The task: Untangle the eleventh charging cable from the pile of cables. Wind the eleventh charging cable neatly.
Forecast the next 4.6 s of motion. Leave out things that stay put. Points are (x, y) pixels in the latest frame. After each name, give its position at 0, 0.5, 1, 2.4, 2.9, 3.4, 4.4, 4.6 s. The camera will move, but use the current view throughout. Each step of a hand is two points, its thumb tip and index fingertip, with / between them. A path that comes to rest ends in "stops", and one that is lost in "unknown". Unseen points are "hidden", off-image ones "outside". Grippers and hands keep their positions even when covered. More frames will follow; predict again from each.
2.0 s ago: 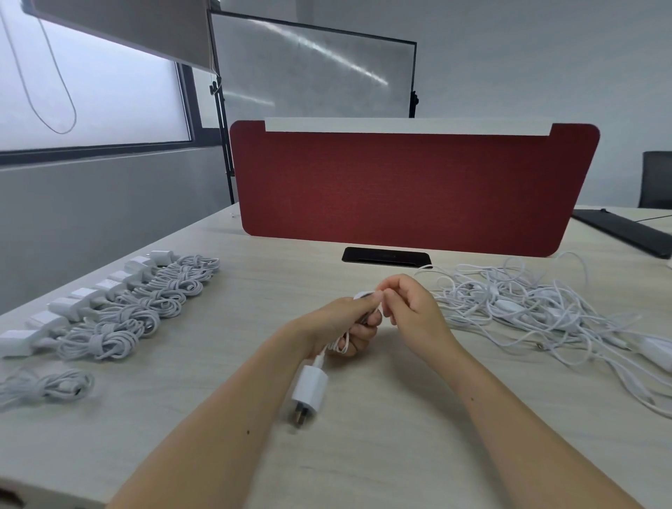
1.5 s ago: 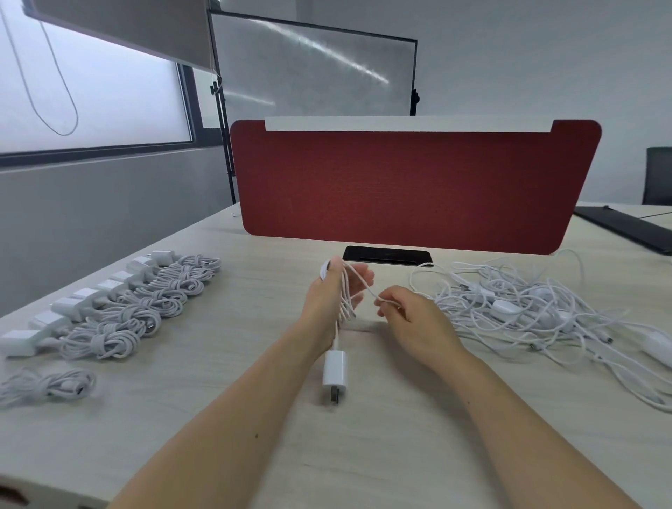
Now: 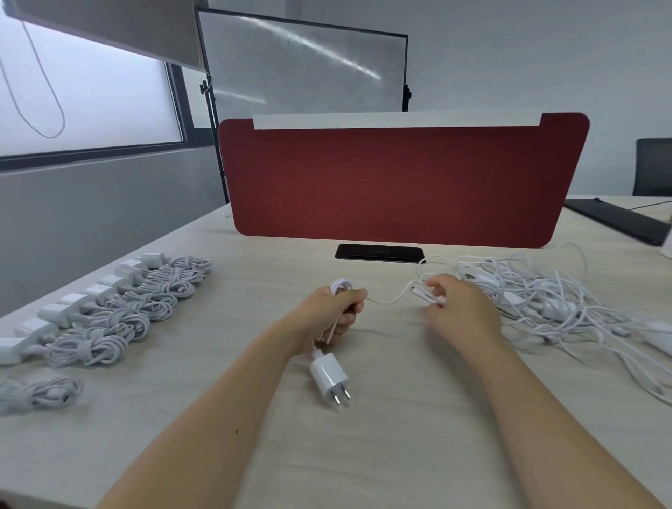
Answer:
white charging cable with plug: (328, 338) (341, 340) (340, 344) (363, 282) (342, 279) (365, 300) (362, 306) (364, 300)
left hand: (367, 294)/(356, 311) (383, 308)/(366, 321) (375, 326)/(381, 323) (353, 250)/(347, 282) (325, 248)/(323, 278) (361, 267)/(350, 293) (363, 261)/(345, 292) (353, 251)/(350, 284)
right hand: (437, 305)/(425, 281) (385, 303)/(374, 310) (367, 296)/(373, 300) (366, 300)/(362, 310) (350, 307)/(344, 317) (366, 266)/(366, 286) (364, 276)/(368, 291) (364, 276)/(367, 288)

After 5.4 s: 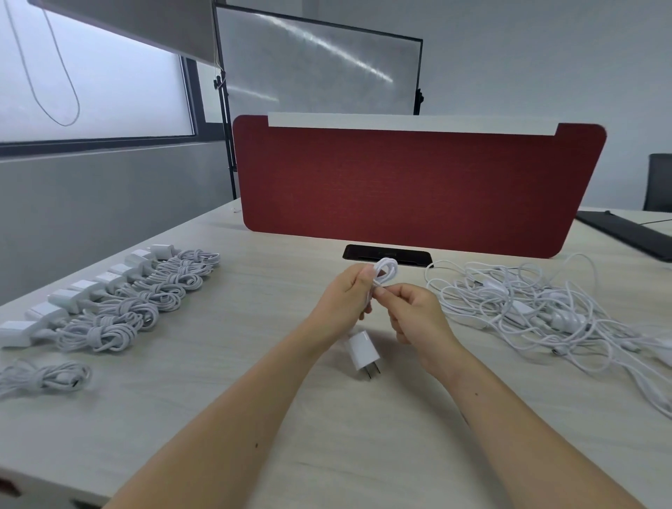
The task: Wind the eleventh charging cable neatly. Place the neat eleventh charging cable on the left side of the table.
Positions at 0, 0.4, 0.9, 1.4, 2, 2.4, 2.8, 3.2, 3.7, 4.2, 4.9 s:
white charging cable with plug: (378, 279) (372, 299) (369, 298) (384, 284) (382, 283) (375, 314) (381, 296) (363, 306) (300, 281) (287, 267) (283, 264)
left hand: (370, 266)/(380, 285) (372, 278)/(382, 280) (372, 278)/(385, 280) (380, 285)/(393, 265) (380, 286)/(388, 264) (386, 294)/(391, 279) (373, 296)/(370, 307) (351, 308)/(358, 296) (281, 282)/(301, 280) (268, 266)/(287, 255) (337, 287)/(364, 273)
right hand: (375, 287)/(373, 302) (384, 282)/(391, 298) (388, 276)/(379, 283) (385, 280)/(383, 297) (389, 286)/(394, 283) (393, 286)/(386, 288) (400, 288)/(394, 287) (371, 305)/(380, 300) (319, 283)/(324, 282) (308, 270)/(305, 262) (411, 294)/(396, 272)

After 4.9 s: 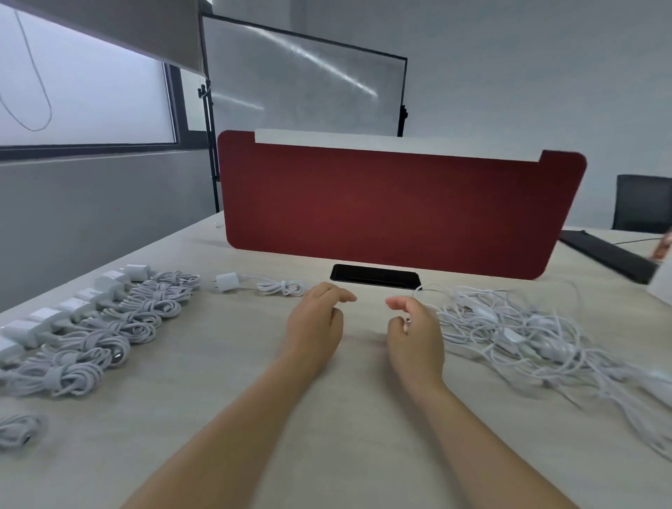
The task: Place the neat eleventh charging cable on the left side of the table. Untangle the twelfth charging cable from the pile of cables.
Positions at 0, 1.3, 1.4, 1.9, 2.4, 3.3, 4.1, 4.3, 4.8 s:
white charging cable with plug: hidden (509, 337) (508, 336) (511, 325) (422, 312) (362, 332) (372, 382) (372, 384) (355, 361)
left hand: (324, 315)/(352, 300) (509, 343)/(496, 348) (504, 346)/(493, 343) (520, 338)/(502, 313) (435, 308)/(426, 325) (354, 310)/(352, 314) (375, 302)/(392, 324) (374, 303)/(398, 313) (314, 282)/(324, 278)
right hand: (401, 323)/(385, 300) (536, 354)/(520, 342) (539, 353)/(523, 337) (550, 330)/(535, 317) (468, 325)/(464, 293) (408, 324)/(413, 341) (404, 333)/(401, 344) (395, 341)/(403, 361) (435, 347)/(433, 348)

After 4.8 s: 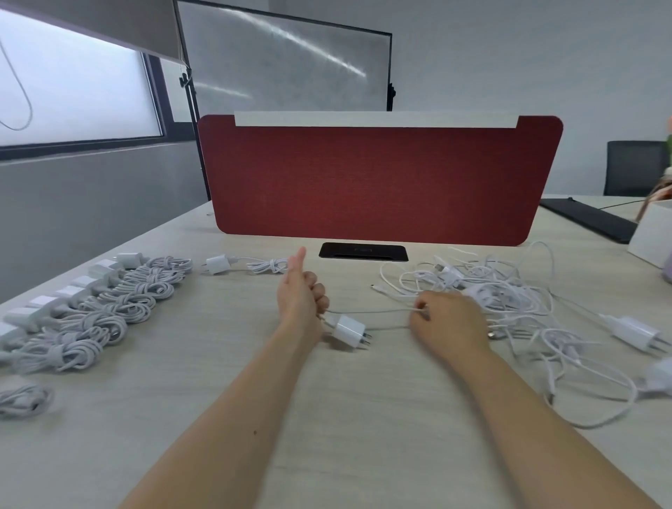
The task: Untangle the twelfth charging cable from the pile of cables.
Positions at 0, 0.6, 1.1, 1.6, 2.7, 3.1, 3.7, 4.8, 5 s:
white charging cable with plug: (342, 327) (341, 330) (362, 341) (355, 357) (332, 335) (342, 354) (351, 325) (331, 359) (334, 351)
left hand: (299, 255)/(309, 250) (292, 269)/(308, 278) (361, 268)/(387, 311) (367, 277)/(386, 296) (317, 270)/(337, 284) (392, 287)/(388, 327) (328, 265)/(354, 274) (365, 281)/(368, 315) (395, 302)/(383, 332)
right hand: (419, 310)/(417, 311) (396, 320)/(397, 325) (384, 295)/(389, 294) (401, 291)/(395, 293) (369, 317)/(373, 319) (387, 297)/(390, 294) (387, 307)/(389, 316) (369, 310)/(370, 318) (376, 303)/(379, 299)

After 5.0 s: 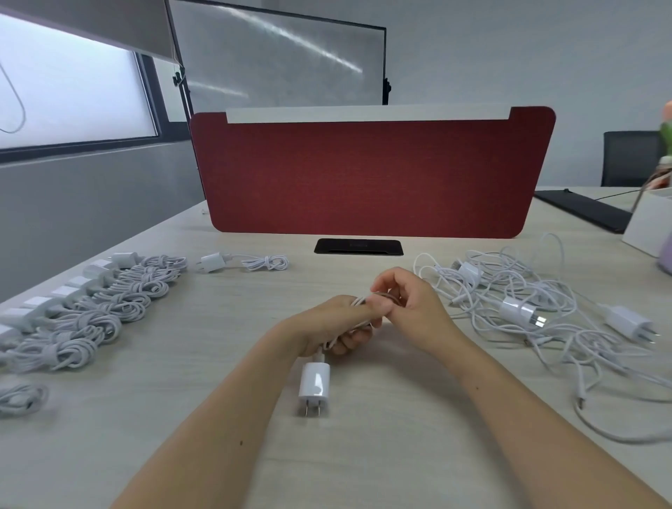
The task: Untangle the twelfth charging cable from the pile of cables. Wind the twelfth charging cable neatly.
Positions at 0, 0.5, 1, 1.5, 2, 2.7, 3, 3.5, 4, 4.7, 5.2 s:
white charging cable with plug: (328, 345) (362, 308) (366, 291) (359, 303) (352, 286) (376, 293) (369, 298) (375, 290) (381, 300) (362, 282) (384, 291)
left hand: (388, 295)/(376, 325) (373, 322)/(376, 307) (371, 266)/(362, 288) (360, 279)/(356, 305) (343, 258)/(343, 285) (371, 265)/(367, 290) (376, 283)/(387, 288) (370, 282)/(370, 283) (378, 299)/(388, 299) (352, 273)/(356, 273) (373, 287)/(381, 287)
right hand: (369, 297)/(372, 293) (374, 298)/(366, 294) (381, 281)/(375, 279) (379, 282)/(374, 280) (355, 308)/(362, 330) (380, 275)/(383, 285) (386, 283)/(382, 296) (381, 306)/(382, 310) (390, 285)/(387, 285) (368, 299)/(366, 310) (395, 271)/(393, 276)

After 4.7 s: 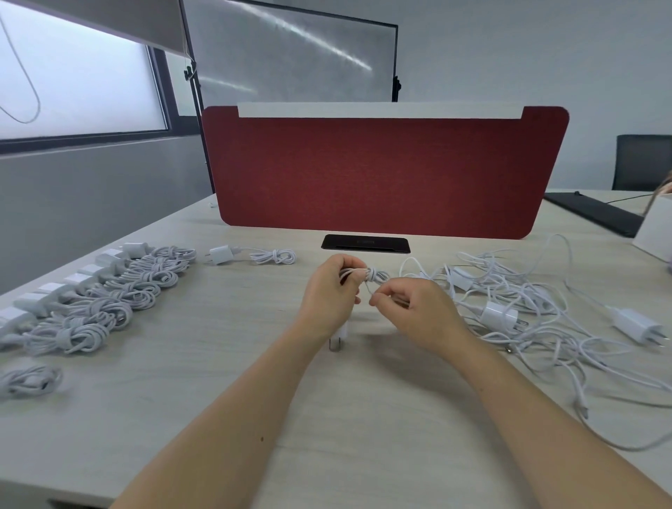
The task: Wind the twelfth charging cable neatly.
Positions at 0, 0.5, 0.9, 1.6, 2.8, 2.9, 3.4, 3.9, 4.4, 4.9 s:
white charging cable with plug: (370, 277) (392, 286) (375, 273) (364, 308) (368, 293) (368, 292) (374, 291) (373, 291) (378, 286) (373, 310)
left hand: (360, 269)/(364, 268) (381, 282)/(389, 283) (367, 270)/(365, 270) (382, 279)/(387, 300) (370, 275)/(375, 265) (372, 276)/(374, 265) (377, 283)/(387, 274) (379, 283)/(380, 266) (382, 282)/(386, 266) (384, 287)/(388, 273)
right hand: (376, 294)/(373, 305) (404, 268)/(402, 272) (380, 278)/(377, 297) (373, 297)/(379, 313) (393, 276)/(396, 263) (390, 278)/(389, 269) (392, 281)/(389, 278) (392, 281)/(387, 277) (394, 282)/(390, 278) (390, 276)/(399, 272)

